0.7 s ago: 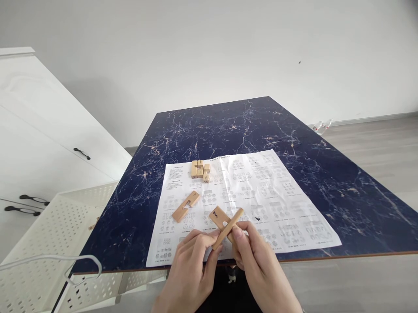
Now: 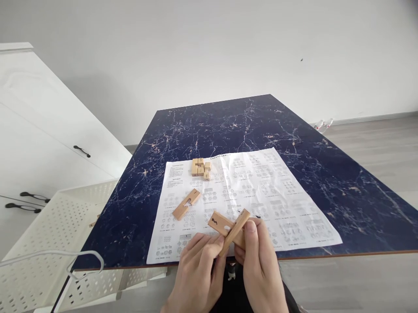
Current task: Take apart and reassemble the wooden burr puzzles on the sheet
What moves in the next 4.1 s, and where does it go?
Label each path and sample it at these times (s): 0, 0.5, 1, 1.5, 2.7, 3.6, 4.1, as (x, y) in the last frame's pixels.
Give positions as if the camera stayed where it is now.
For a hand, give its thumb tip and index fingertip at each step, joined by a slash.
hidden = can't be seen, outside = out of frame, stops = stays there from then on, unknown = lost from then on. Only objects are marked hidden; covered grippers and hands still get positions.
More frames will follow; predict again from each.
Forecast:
slotted wooden plank with rounded edge: (235, 230) (235, 231) (238, 231) (235, 225) (229, 221) (224, 220) (213, 215)
slotted wooden plank marked 3: (226, 227) (229, 227) (229, 224) (226, 218) (219, 213) (216, 213) (205, 207)
left hand: (219, 247)/(228, 250) (223, 250)/(231, 249) (226, 250)/(235, 253) (222, 243)/(233, 246) (189, 228)/(187, 220) (178, 216)/(176, 211) (174, 217)/(176, 211)
right hand: (247, 221)/(239, 239) (251, 225)/(245, 229) (250, 224)/(246, 228) (246, 215)/(240, 220) (234, 218)/(234, 220) (228, 218)/(230, 219) (215, 213)/(222, 214)

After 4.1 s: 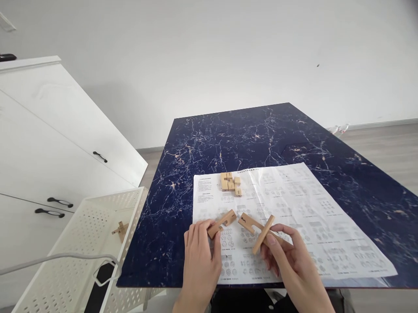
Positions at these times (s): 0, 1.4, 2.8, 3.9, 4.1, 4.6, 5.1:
slotted wooden plank with rounded edge: (263, 235) (255, 226) (234, 219) (237, 221) (237, 221) (225, 220) (273, 198)
slotted wooden plank marked 3: (252, 225) (247, 216) (243, 243) (243, 237) (242, 236) (228, 235) (271, 206)
slotted wooden plank marked 1: (222, 223) (214, 223) (242, 230) (248, 228) (247, 226) (235, 222) (279, 196)
left hand: (216, 232)/(217, 226) (211, 231)/(215, 230) (228, 232)/(230, 230) (230, 232)/(224, 229) (230, 232)/(222, 229) (215, 229)/(207, 229) (217, 230)/(216, 225)
right hand: (270, 234)/(269, 232) (262, 224)/(259, 208) (248, 232)/(244, 238) (251, 234)/(255, 253) (250, 234)/(253, 254) (242, 232)/(237, 242) (289, 206)/(279, 199)

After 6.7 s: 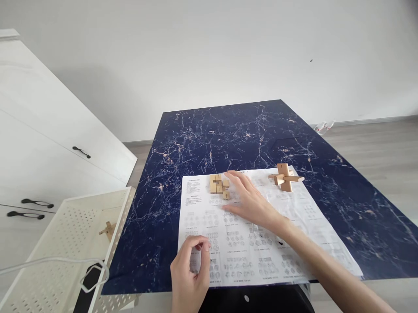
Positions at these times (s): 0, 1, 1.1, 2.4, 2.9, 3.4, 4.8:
notched wooden block marked 2: (213, 184) (210, 216) (211, 222) (212, 231) (210, 224) (210, 225) (207, 230)
notched wooden block marked 1: (219, 184) (219, 217) (219, 223) (220, 227) (221, 230) (220, 233) (219, 227)
notched wooden block marked 3: (226, 190) (226, 219) (228, 226) (235, 226) stops
left hand: (206, 246)/(208, 246) (205, 242)/(207, 240) (205, 242)/(206, 240) (214, 242)/(208, 218) (222, 247)/(219, 230) (221, 247)/(219, 236) (215, 240)/(213, 233)
right hand: (225, 203)/(223, 174) (211, 232)/(203, 202) (212, 241)/(203, 208) (236, 241)/(227, 212) (236, 241)/(227, 215) (236, 236)/(229, 207) (237, 237)/(229, 210)

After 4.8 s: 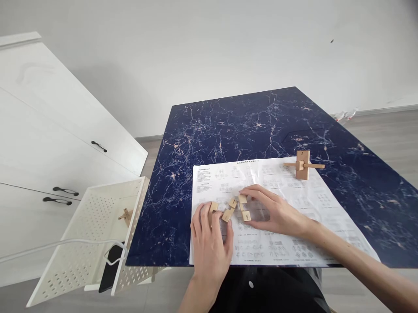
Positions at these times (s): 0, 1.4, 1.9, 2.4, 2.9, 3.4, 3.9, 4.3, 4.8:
notched wooden block marked 2: (214, 208) (214, 208) (214, 208) (214, 208) (214, 208) (214, 208) (222, 209) (229, 213) (274, 228)
notched wooden block marked 1: (229, 210) (235, 220) (236, 220) (235, 220) (234, 220) (234, 221) (242, 218) stops
notched wooden block marked 3: (244, 208) (243, 225) (244, 225) (241, 222) (241, 226) (241, 227) (246, 217) stops
left hand: (225, 222)/(223, 216) (226, 225)/(230, 218) (226, 225)/(232, 217) (226, 226)/(231, 216) (225, 225)/(232, 214) (225, 225)/(232, 217) (220, 223)/(217, 205) (219, 221)/(212, 206) (237, 228)/(235, 211)
right hand: (247, 220)/(239, 194) (251, 230)/(228, 214) (252, 230)/(225, 213) (244, 232)/(225, 205) (242, 227)/(220, 210) (234, 234)/(218, 203) (250, 235)/(242, 201) (265, 230)/(255, 213) (264, 223)/(257, 225)

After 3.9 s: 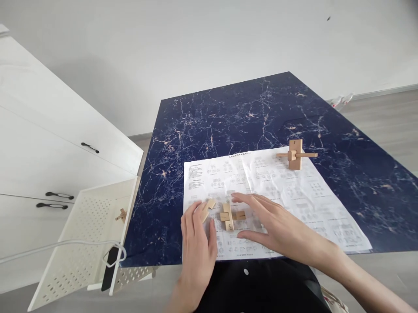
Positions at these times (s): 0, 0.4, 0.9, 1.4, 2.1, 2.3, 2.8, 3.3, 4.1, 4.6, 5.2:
notched wooden block marked 2: (208, 210) (213, 214) (256, 229) (263, 208) (267, 208) (268, 209) (261, 211) (259, 211) (257, 210) (257, 211) (261, 214)
notched wooden block marked 1: (232, 216) (232, 216) (232, 216) (234, 215) (237, 217) (238, 219) (241, 227) (224, 225) (231, 228) (239, 226) (250, 225)
notched wooden block marked 3: (229, 220) (229, 220) (229, 220) (231, 209) (233, 212) (234, 214) (233, 223) (215, 223) (224, 220) (235, 213) (246, 208)
left hand: (211, 221)/(207, 203) (208, 220)/(201, 205) (226, 226)/(224, 209) (232, 218)/(224, 213) (235, 221)/(225, 216) (234, 225)/(226, 217) (237, 229)/(232, 223) (221, 225)/(222, 219) (228, 225)/(229, 220) (232, 217)/(231, 203) (240, 211)/(242, 202)
right hand: (240, 232)/(231, 198) (254, 226)/(244, 209) (253, 220)/(246, 222) (265, 202)/(260, 204) (267, 205)/(262, 202) (267, 206)/(263, 203) (266, 207)/(263, 205) (265, 208)/(261, 204) (265, 211)/(261, 204) (265, 206)/(257, 202) (260, 219)/(246, 215)

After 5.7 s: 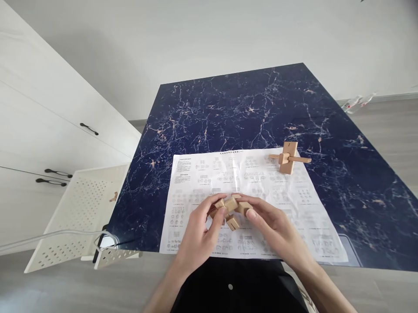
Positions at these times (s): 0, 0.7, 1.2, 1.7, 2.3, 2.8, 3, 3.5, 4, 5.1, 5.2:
notched wooden block marked 2: (242, 207) (246, 204) (259, 211) (262, 211) (257, 220) (271, 204) (288, 184) (295, 177) stops
notched wooden block marked 1: (231, 221) (244, 218) (255, 221) (262, 228) (260, 232) (270, 215) (285, 193) (290, 185) stops
notched wooden block marked 3: (229, 205) (233, 206) (248, 211) (250, 216) (246, 219) (260, 201) (280, 181) (286, 176) stops
left hand: (227, 207)/(230, 196) (236, 206)/(239, 192) (245, 213)/(256, 197) (268, 239)/(259, 202) (268, 242)/(256, 202) (261, 234)/(248, 194) (256, 225)/(248, 199) (249, 218)/(249, 205) (246, 213)/(248, 203) (246, 213)/(250, 210) (247, 214)/(251, 210)
right hand: (244, 210)/(235, 199) (253, 210)/(251, 199) (255, 224)/(255, 205) (266, 218)/(258, 205) (267, 215)/(264, 225) (282, 200)/(285, 226) (302, 189)/(298, 213) (312, 190)/(308, 217) (295, 202)/(300, 223) (291, 202)/(297, 221) (291, 202)/(297, 220)

